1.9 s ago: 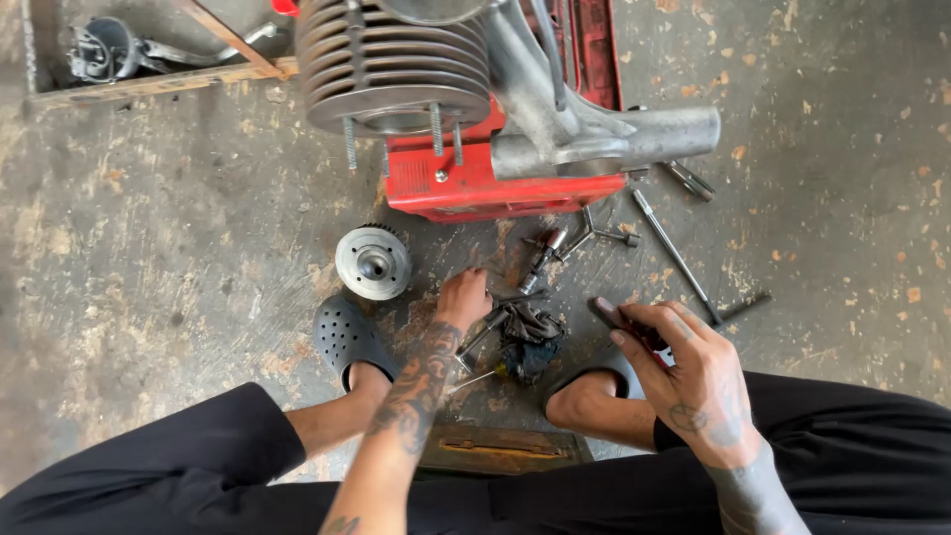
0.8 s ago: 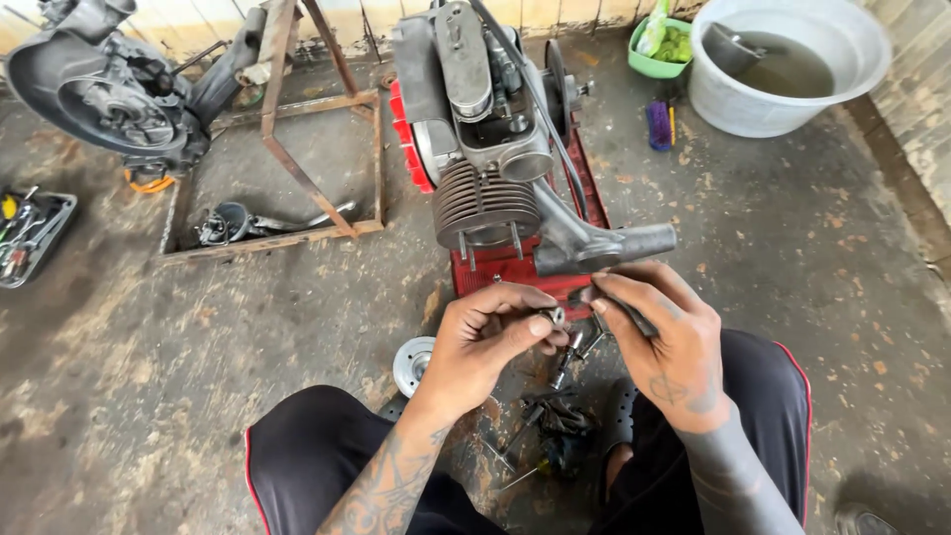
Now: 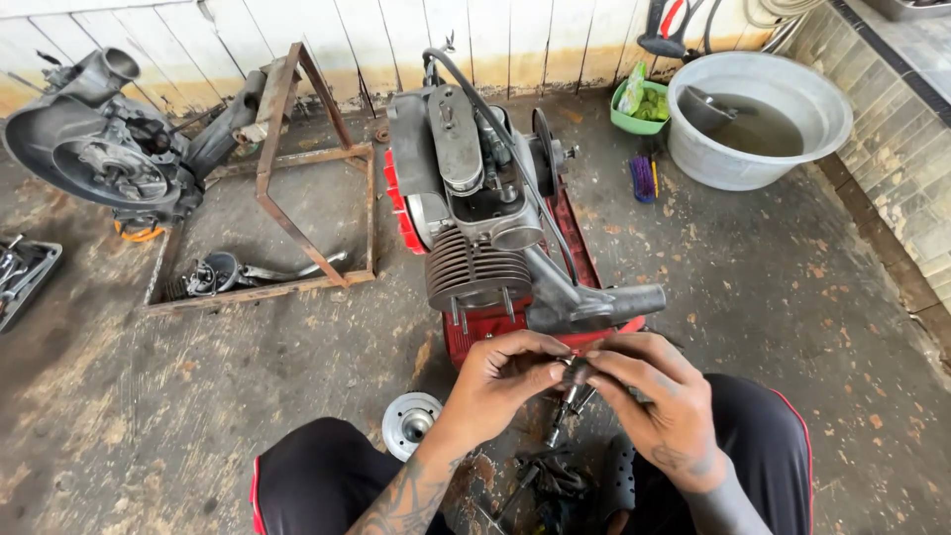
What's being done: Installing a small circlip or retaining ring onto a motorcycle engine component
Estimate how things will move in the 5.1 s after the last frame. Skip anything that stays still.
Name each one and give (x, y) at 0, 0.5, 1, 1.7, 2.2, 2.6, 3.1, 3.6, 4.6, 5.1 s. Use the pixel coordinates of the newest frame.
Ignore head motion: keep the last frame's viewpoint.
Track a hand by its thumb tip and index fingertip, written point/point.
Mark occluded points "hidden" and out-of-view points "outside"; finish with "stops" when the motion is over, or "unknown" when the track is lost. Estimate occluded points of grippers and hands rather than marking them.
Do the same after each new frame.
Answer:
pink-handled toothbrush: (609, 380) (600, 355) (567, 363) (576, 361) (581, 360) (576, 370) (571, 365) (572, 382) (589, 358) (576, 383)
small metal spark plug: (566, 363) (541, 360) (515, 365) (515, 362) (526, 364) (521, 368) (527, 369) stops
left hand: (561, 375)/(567, 355) (535, 369)/(542, 356) (511, 373)/(519, 360) (513, 371)/(521, 357) (517, 364)/(528, 371) (515, 362)/(528, 375) (520, 365)/(528, 377) (525, 377)/(532, 369) (532, 387)/(534, 368) (532, 388)/(534, 363)
right hand: (591, 382)/(592, 358) (577, 360)/(582, 334) (546, 367)/(548, 345) (550, 375)/(555, 350) (556, 372)/(560, 349) (554, 382)/(560, 361) (556, 374)/(559, 352) (554, 389)/(556, 366) (564, 366)/(565, 341) (553, 392)/(557, 366)

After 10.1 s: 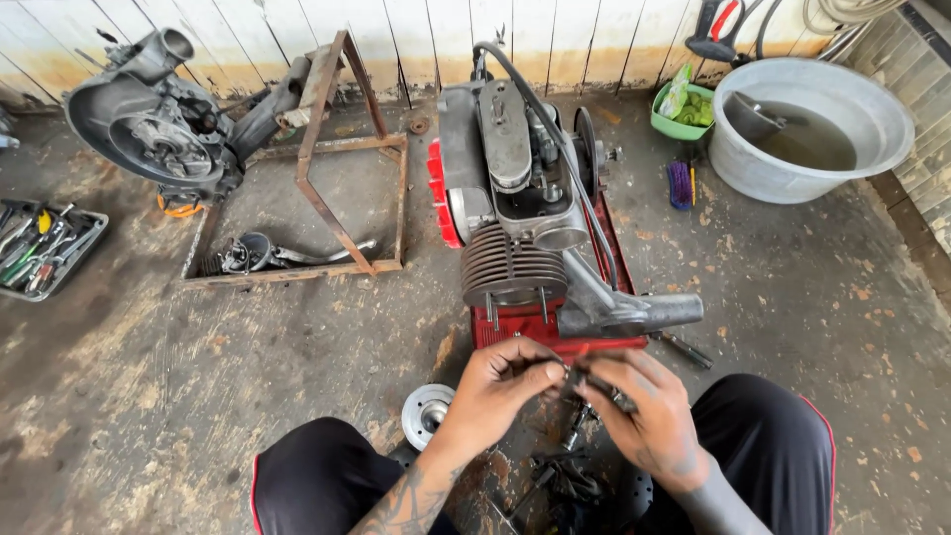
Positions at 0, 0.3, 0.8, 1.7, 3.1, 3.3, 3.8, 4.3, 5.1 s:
pink-handled toothbrush: (602, 388) (600, 384) (590, 356) (596, 353) (633, 345) (637, 345) (681, 432) (869, 461) (614, 244)
small metal spark plug: (563, 372) (562, 371) (564, 375) (565, 379) (550, 380) (547, 379) (540, 435) (570, 448) (573, 297)
left hand: (556, 374)/(558, 374) (554, 375)/(558, 372) (557, 376)/(560, 376) (557, 378)/(561, 379) (532, 383)/(544, 367) (534, 388)/(543, 365) (527, 446)/(534, 423) (568, 474)/(585, 441) (555, 308)/(564, 288)
right hand: (580, 391)/(585, 366) (580, 391)/(585, 366) (594, 393)/(597, 370) (595, 386)/(599, 361) (612, 355)/(618, 330) (622, 358)/(627, 332) (663, 446)/(665, 411) (860, 492)/(838, 431) (610, 306)/(602, 279)

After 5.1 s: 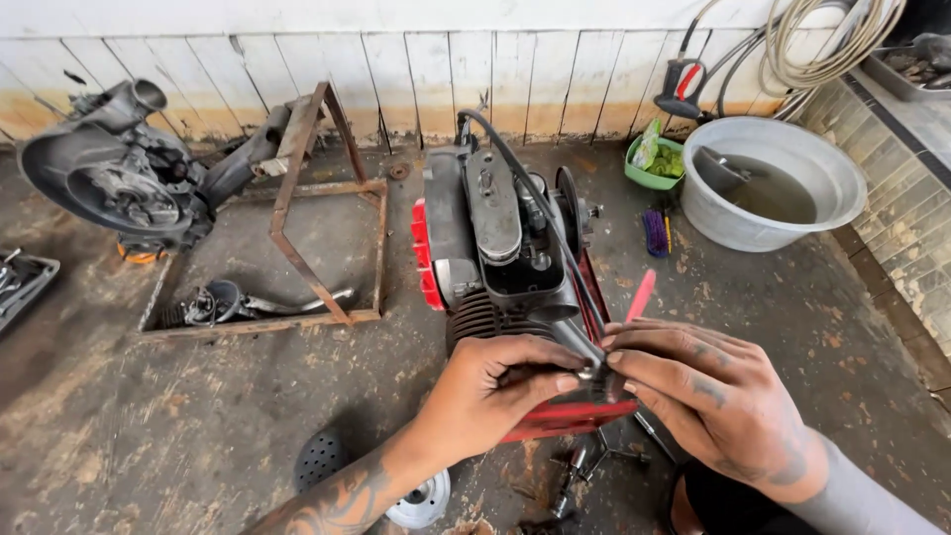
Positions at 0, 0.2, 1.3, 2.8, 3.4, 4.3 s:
pink-handled toothbrush: (629, 324) (654, 277) (640, 316) (632, 346) (635, 353) (650, 367)
small metal spark plug: (585, 374) (585, 373) (551, 374) (559, 394) (558, 387) (555, 396)
left hand: (566, 386)/(576, 364) (570, 383)/(576, 365) (541, 392)/(546, 341) (552, 405)/(560, 372) (549, 404)/(560, 373) (558, 425)/(551, 378)
right hand: (626, 388)/(617, 362) (640, 337)/(630, 309) (611, 356)/(596, 332) (605, 389)/(592, 365) (605, 398)/(595, 375) (614, 399)/(597, 372)

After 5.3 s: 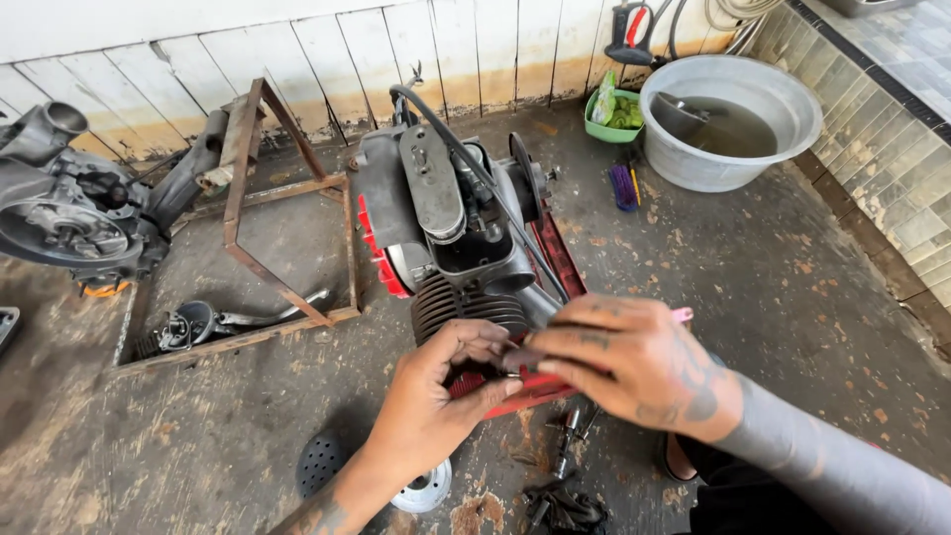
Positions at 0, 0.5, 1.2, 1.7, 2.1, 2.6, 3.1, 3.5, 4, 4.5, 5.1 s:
pink-handled toothbrush: (594, 339) (597, 342) (547, 356) (572, 327) (565, 345) (565, 344) (570, 339) (578, 311) (579, 313) (580, 321) (572, 342)
small metal spark plug: (508, 373) (505, 369) (516, 366) (518, 369) (520, 361) stops
left hand: (513, 390)/(505, 337) (505, 392)/(502, 337) (529, 386)/(520, 338) (530, 386)/(514, 377) (533, 385)/(521, 344) (530, 386)/(524, 341) (522, 388)/(527, 346) (524, 382)/(518, 351) (525, 387)/(521, 329) (528, 386)/(525, 334) (523, 390)/(522, 346)
right hand: (551, 367)/(534, 341) (556, 374)/(543, 349) (559, 372)/(544, 349) (566, 365)/(550, 340) (556, 387)/(543, 364) (557, 383)/(545, 365) (558, 379)/(543, 360) (574, 350)/(555, 329) (575, 350)/(551, 329) (574, 357)/(555, 337) (558, 381)/(550, 361)

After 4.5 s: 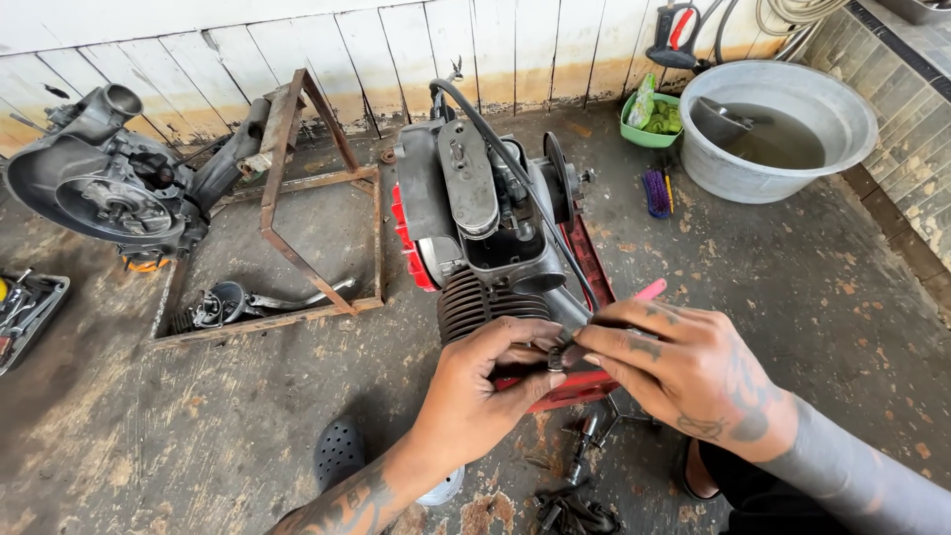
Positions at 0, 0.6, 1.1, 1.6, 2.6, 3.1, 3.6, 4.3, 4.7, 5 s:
pink-handled toothbrush: (612, 322) (603, 343) (601, 347) (608, 349) (613, 346) (616, 337) (615, 334) (625, 339) (621, 335) (621, 345)
left hand: (555, 384)/(556, 332) (550, 387)/(553, 344) (544, 389)/(552, 349) (563, 386)/(559, 349) (560, 392)/(558, 353) (560, 385)/(553, 355) (568, 378)/(558, 354) (567, 382)/(562, 349) (558, 385)/(556, 355) (548, 390)/(557, 355)
right hand: (604, 358)/(587, 336) (587, 380)/(580, 360) (594, 392)/(575, 368) (594, 393)/(577, 367) (594, 388)/(582, 366) (604, 381)/(584, 357) (596, 371)/(582, 352) (593, 383)/(579, 360) (590, 376)/(576, 358) (596, 402)/(568, 371)

